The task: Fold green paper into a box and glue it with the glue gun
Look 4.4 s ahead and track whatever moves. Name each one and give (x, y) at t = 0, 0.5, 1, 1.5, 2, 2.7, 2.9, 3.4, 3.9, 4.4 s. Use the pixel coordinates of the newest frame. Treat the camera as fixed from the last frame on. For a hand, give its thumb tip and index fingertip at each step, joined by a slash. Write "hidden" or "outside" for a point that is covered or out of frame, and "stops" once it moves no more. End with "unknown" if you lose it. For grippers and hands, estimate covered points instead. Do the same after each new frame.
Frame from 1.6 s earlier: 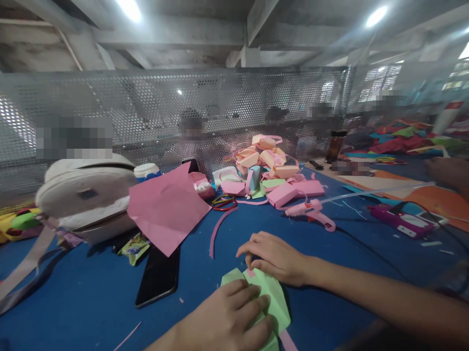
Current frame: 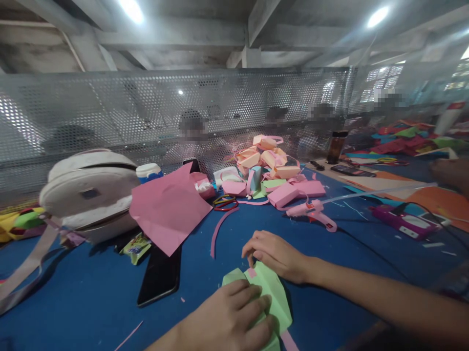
green paper box with pink strip: (264, 300) (264, 300) (265, 299) (265, 291) (254, 281) (233, 240) (224, 221) (212, 219) (229, 237) (236, 242)
left hand: (270, 336)/(273, 322) (273, 338)/(273, 322) (272, 337)/(276, 321) (275, 331)/(284, 311) (253, 309)/(246, 251) (238, 258)/(200, 208) (230, 239)/(187, 194) (220, 231)/(176, 198) (238, 256)/(201, 216) (246, 268)/(216, 228)
right hand: (253, 252)/(244, 261) (250, 254)/(245, 266) (249, 254)/(244, 264) (255, 248)/(247, 252) (261, 246)/(248, 239) (266, 229)/(262, 224) (263, 244)/(250, 232) (256, 248)/(248, 247) (253, 244)/(255, 256) (253, 238)/(256, 252)

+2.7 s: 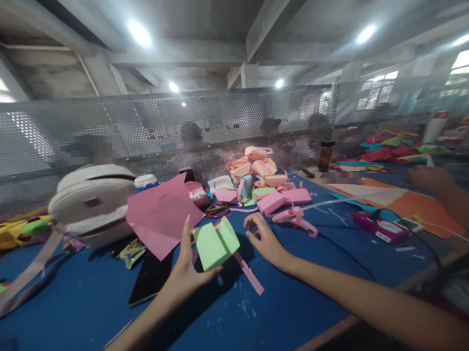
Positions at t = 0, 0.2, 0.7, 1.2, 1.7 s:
green paper box with pink strip: (216, 244) (208, 227) (197, 225) (212, 241) (218, 245)
left hand: (220, 261)/(189, 215) (213, 243)/(177, 203) (204, 236)/(168, 207) (219, 259)/(186, 222) (227, 269)/(197, 232)
right hand: (249, 234)/(244, 230) (245, 248)/(233, 237) (236, 251)/(229, 250) (233, 247)/(235, 259) (232, 242)/(238, 255)

